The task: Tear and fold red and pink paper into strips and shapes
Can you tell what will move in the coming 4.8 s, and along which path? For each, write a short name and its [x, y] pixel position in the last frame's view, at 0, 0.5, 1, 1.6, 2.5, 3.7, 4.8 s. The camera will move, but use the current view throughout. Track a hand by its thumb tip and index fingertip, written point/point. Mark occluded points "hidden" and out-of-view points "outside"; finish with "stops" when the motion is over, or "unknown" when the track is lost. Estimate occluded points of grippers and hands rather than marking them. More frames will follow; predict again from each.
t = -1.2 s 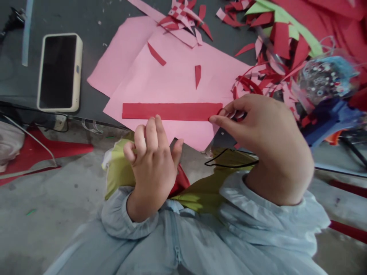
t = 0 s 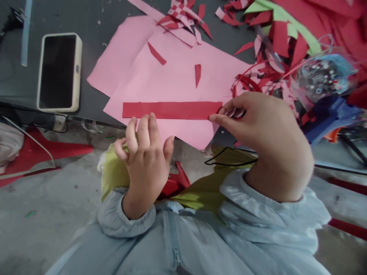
left hand: [173, 137]/[155, 113] [203, 141]/[192, 114] [220, 140]/[208, 115] [222, 139]/[219, 115] [180, 132]/[175, 110] [141, 91]/[135, 111] [163, 76]/[156, 94]
right hand: [214, 118]/[220, 123] [213, 114]/[215, 118] [224, 112]/[219, 115] [242, 112]/[221, 113] [237, 121]/[211, 113] [231, 119]/[211, 116] [195, 115]/[189, 114]

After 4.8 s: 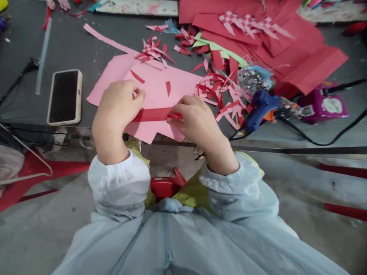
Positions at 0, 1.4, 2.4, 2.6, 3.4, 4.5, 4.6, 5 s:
long red paper strip: [150, 115] [166, 81] [190, 112] [195, 117] [193, 122] [194, 116] [194, 116] [196, 118]
left hand: [143, 92]/[140, 104] [175, 64]/[165, 67] [189, 87]/[181, 93] [198, 98]/[184, 104] [194, 83]/[181, 100] [184, 65]/[178, 85] [184, 64]/[178, 84] [195, 75]/[184, 91]
right hand: [173, 117]/[169, 117] [181, 101]/[180, 103] [192, 102]/[197, 100] [195, 96]/[200, 100] [196, 101]/[185, 90] [195, 97]/[186, 99] [193, 99]/[184, 102] [195, 94]/[188, 104]

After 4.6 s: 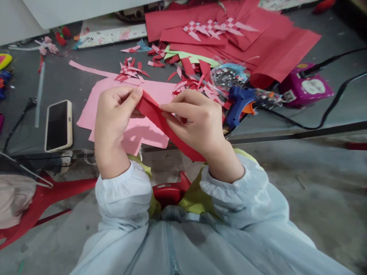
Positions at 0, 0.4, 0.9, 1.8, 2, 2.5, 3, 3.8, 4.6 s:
long red paper strip: [167, 127] [166, 131] [165, 129] [154, 125] [149, 122] [128, 120] [137, 126] [155, 132] [117, 111]
left hand: [145, 86]/[148, 101] [152, 96]/[151, 108] [167, 110]/[155, 113] [153, 93]/[144, 99] [142, 87]/[136, 97] [105, 81]/[93, 93] [121, 92]/[110, 100] [165, 102]/[152, 109] [77, 72]/[73, 86]
right hand: [161, 113]/[156, 116] [155, 112]/[159, 118] [150, 114]/[162, 120] [154, 127]/[164, 131] [155, 132]/[164, 135] [158, 144]/[165, 148] [158, 144]/[161, 146] [155, 132]/[163, 134] [160, 146]/[167, 148]

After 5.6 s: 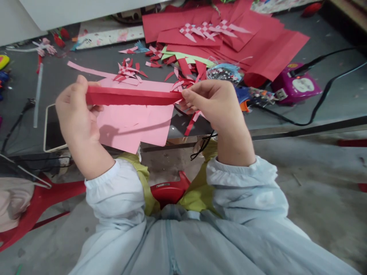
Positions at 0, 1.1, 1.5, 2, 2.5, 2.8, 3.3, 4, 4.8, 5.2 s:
long red paper strip: [132, 97] [168, 108] [157, 148] [169, 143] [176, 135] [177, 136] [177, 140] [166, 130] [162, 126] [163, 127]
left hand: [75, 77]/[96, 88] [151, 98]/[152, 106] [162, 105]/[160, 114] [169, 111]/[168, 107] [173, 112]/[168, 113] [174, 110]/[169, 113] [172, 104]/[164, 107] [168, 103]/[165, 104] [169, 102]/[163, 103] [167, 99]/[163, 100]
right hand: [177, 93]/[183, 99] [199, 73]/[202, 78] [170, 128]/[167, 113] [170, 124]/[170, 103] [167, 111]/[172, 106] [166, 110]/[174, 107] [165, 104]/[171, 103] [164, 102]/[172, 101] stops

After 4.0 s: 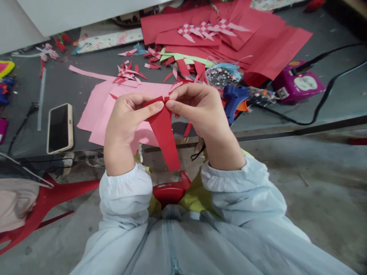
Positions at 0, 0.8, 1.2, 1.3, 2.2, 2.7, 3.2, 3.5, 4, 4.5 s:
long red paper strip: [164, 132] [160, 128] [161, 129] [162, 131] [164, 130] [159, 123] [159, 123] [157, 121] [154, 118] [155, 117]
left hand: [165, 105]/[163, 107] [166, 105]/[160, 106] [164, 101]/[160, 102] [164, 100]/[160, 101] [163, 100]/[159, 100] [166, 104]/[162, 100] [164, 99]/[158, 99] stops

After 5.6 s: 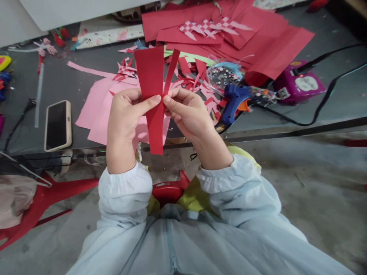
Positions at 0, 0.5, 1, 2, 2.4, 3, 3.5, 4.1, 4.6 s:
long red paper strip: [154, 105] [152, 100] [152, 97] [154, 93] [153, 89] [164, 100] [170, 99] [166, 95] [164, 92]
left hand: [164, 97]/[158, 95] [163, 98]/[156, 96] [161, 95]/[156, 94] [166, 87]/[157, 89] [163, 88]/[156, 90] [181, 103]/[174, 100] [188, 102]/[182, 100] [185, 105]/[177, 103] [183, 101]/[175, 102]
right hand: [162, 97]/[164, 100] [160, 101]/[163, 105] [161, 97]/[164, 101] [163, 95]/[164, 98] [164, 92]/[164, 97] [176, 103]/[179, 102] [184, 99]/[188, 103] [176, 105]/[183, 111] [180, 101]/[182, 107]

